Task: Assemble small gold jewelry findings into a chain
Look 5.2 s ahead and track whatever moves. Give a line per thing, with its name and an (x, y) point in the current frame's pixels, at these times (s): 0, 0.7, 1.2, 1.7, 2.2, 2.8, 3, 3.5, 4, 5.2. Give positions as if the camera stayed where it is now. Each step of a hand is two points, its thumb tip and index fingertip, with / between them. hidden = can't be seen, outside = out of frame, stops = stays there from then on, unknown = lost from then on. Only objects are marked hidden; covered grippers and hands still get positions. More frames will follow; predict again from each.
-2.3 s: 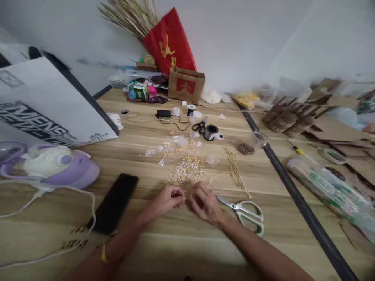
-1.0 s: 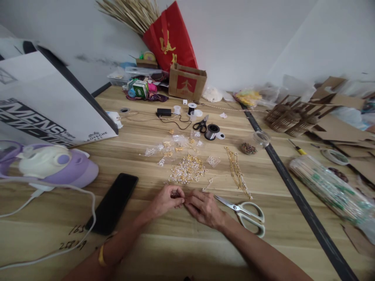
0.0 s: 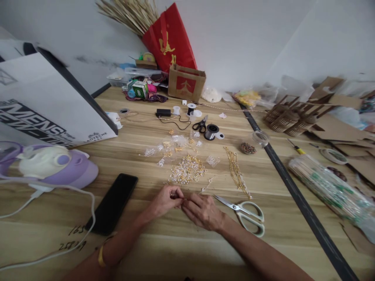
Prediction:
right hand: (186, 208)/(184, 208) (187, 202)/(184, 199) (186, 201)/(185, 200) (184, 201)/(185, 199) (185, 200)/(184, 198) (187, 197)/(185, 200) (188, 197)/(186, 200) (188, 197)/(186, 201) (186, 200)/(184, 202) (186, 198)/(185, 199)

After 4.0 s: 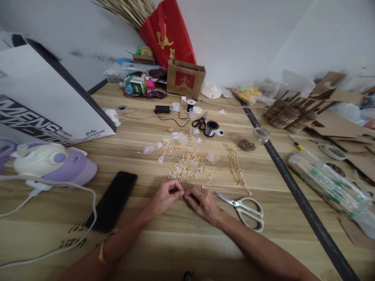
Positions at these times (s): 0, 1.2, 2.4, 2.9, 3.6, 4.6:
right hand: (186, 197)/(184, 199) (186, 195)/(185, 196) (189, 189)/(182, 190) (191, 198)/(189, 200) (186, 191)/(183, 194) (186, 193)/(186, 197)

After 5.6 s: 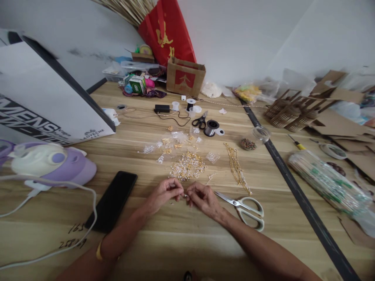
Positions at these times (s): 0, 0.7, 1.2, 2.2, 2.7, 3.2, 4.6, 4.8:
left hand: (185, 191)/(181, 192) (184, 201)/(184, 198) (183, 200)/(183, 200) (185, 195)/(184, 197) (185, 194)/(183, 196) (187, 193)/(184, 195) (184, 194)/(191, 193) (183, 195)/(189, 196)
right hand: (188, 192)/(188, 197) (189, 202)/(186, 204) (189, 201)/(184, 203) (186, 197)/(181, 193) (186, 196)/(185, 198) (187, 195)/(186, 198) (187, 194)/(189, 198) (187, 194)/(189, 198)

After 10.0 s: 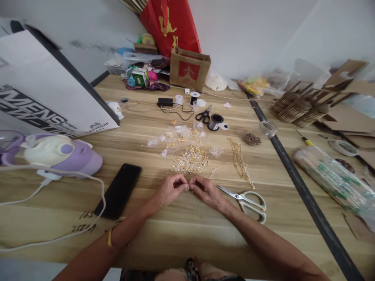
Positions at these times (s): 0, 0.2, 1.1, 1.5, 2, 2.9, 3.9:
left hand: (188, 186)/(187, 189) (189, 186)/(186, 188) (189, 182)/(185, 186) (187, 180)/(184, 183) (187, 180)/(183, 182) (190, 179)/(186, 183) (188, 180)/(186, 184)
right hand: (190, 186)/(191, 189) (191, 186)/(191, 189) (193, 181)/(193, 187) (194, 179)/(193, 184) (196, 176)/(193, 175) (193, 181)/(191, 184) (192, 180)/(192, 187)

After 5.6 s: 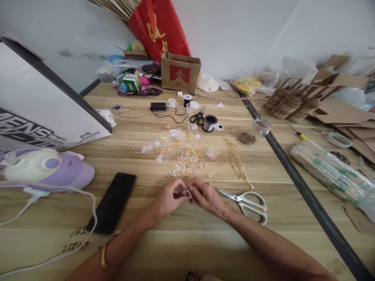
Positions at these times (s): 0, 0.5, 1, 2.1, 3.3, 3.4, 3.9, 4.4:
left hand: (189, 197)/(185, 192) (185, 197)/(188, 191) (189, 195)/(188, 193) (183, 189)/(181, 194) (190, 193)/(188, 193) (189, 192)/(188, 193) (188, 192)/(185, 194) (189, 195)/(188, 191)
right hand: (189, 187)/(188, 192) (189, 186)/(187, 190) (189, 187)/(188, 192) (191, 195)/(188, 201) (190, 189)/(189, 193) (191, 189)/(189, 193) (192, 192)/(188, 197) (193, 185)/(191, 190)

